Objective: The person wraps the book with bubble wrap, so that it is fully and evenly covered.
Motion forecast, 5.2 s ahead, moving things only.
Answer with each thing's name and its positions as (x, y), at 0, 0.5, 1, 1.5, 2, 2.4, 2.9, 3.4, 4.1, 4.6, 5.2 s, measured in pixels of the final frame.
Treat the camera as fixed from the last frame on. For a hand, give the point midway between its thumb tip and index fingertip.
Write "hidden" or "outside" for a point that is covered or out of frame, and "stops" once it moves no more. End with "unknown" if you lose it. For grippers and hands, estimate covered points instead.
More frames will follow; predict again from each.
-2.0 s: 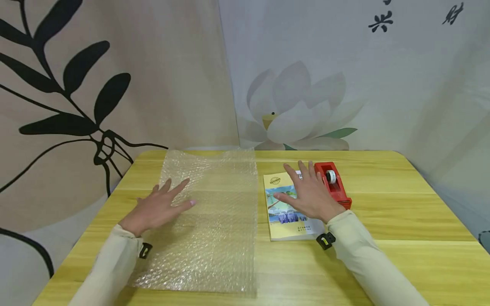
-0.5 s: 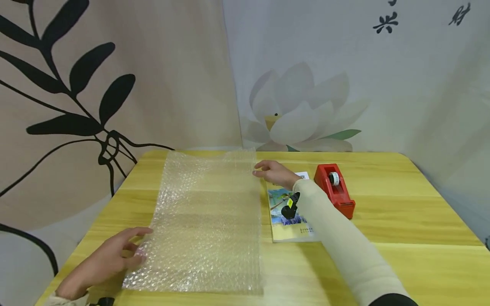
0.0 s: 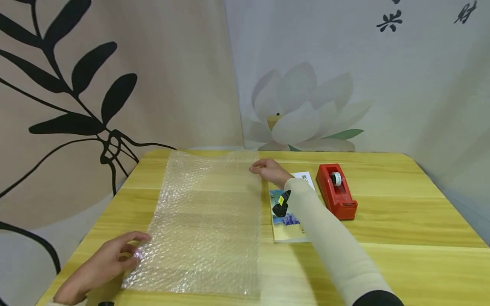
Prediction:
left hand: (143, 250) (137, 242) (135, 225) (144, 206) (147, 199) (151, 196) (153, 196) (152, 189) (178, 178) (198, 180) (219, 186)
right hand: (247, 167) (252, 167) (262, 176) (271, 184) (274, 188) (278, 190) (280, 188) (279, 182) (306, 178) (324, 184) (329, 190)

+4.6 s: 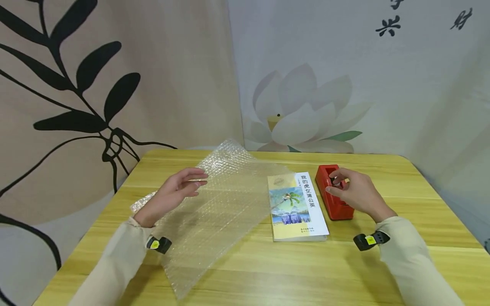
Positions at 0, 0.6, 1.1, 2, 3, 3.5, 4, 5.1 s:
paperback book: (296, 206) (296, 206) (296, 206) (296, 206) (296, 206) (298, 208) (304, 211) (308, 207)
left hand: (199, 178) (220, 185) (234, 192) (258, 209) (282, 232) (289, 230) (291, 228) (290, 221)
right hand: (323, 185) (328, 191) (324, 194) (312, 208) (306, 213) (304, 212) (310, 215) (316, 209)

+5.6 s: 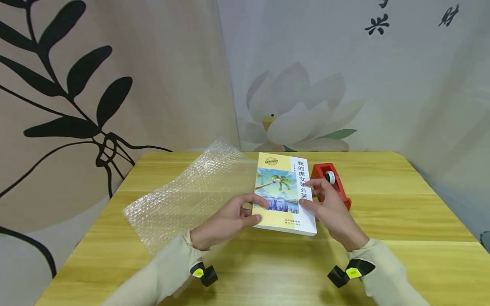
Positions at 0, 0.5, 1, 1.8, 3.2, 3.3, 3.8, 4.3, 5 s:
paperback book: (284, 192) (263, 189) (243, 188) (223, 189) (209, 195) stops
left hand: (260, 213) (239, 208) (218, 204) (200, 205) (184, 210) stops
right hand: (298, 192) (277, 190) (256, 192) (234, 195) (216, 205) (217, 205) (217, 206) stops

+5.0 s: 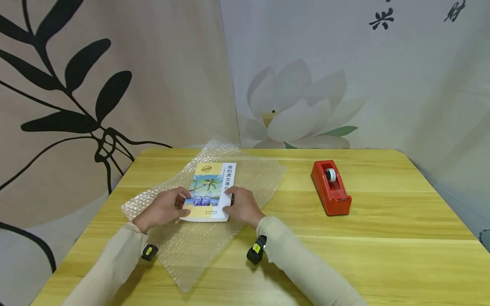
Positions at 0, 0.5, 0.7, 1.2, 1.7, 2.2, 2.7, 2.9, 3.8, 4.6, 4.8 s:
clear bubble wrap sheet: (204, 211) (204, 211) (204, 211) (204, 211) (204, 211) (204, 211) (205, 211) (205, 210) (211, 190) (207, 191) (207, 192)
left hand: (187, 206) (187, 208) (188, 206) (191, 205) (191, 206) (191, 205) (190, 205) (191, 206) (191, 205) (185, 175) (189, 199)
right hand: (220, 201) (219, 201) (218, 203) (217, 214) (196, 238) (196, 263) (195, 252) (193, 249) (193, 216) (207, 196) (208, 194)

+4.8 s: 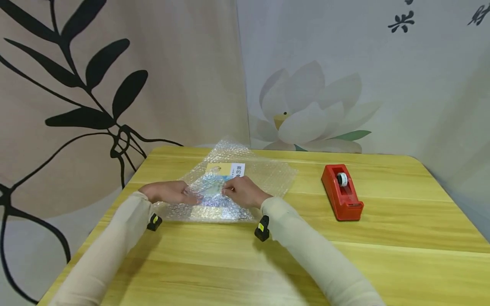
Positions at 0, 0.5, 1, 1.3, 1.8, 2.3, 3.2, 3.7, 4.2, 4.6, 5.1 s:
left hand: (199, 197) (196, 204) (197, 201) (196, 196) (187, 186) (195, 152) (210, 147) (219, 151) (214, 158) (212, 171) (211, 181)
right hand: (218, 193) (220, 189) (209, 210) stops

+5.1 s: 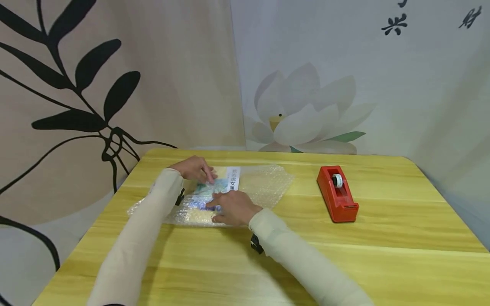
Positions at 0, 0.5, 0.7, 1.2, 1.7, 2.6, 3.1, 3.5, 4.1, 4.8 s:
clear bubble wrap sheet: (215, 193) (215, 194) (214, 195) (215, 195) (214, 195) (219, 194) (229, 193) (235, 192) stops
left hand: (206, 184) (201, 183) (201, 184) (194, 178) (132, 195) (178, 219) (188, 200) (199, 206) (205, 213) (210, 205)

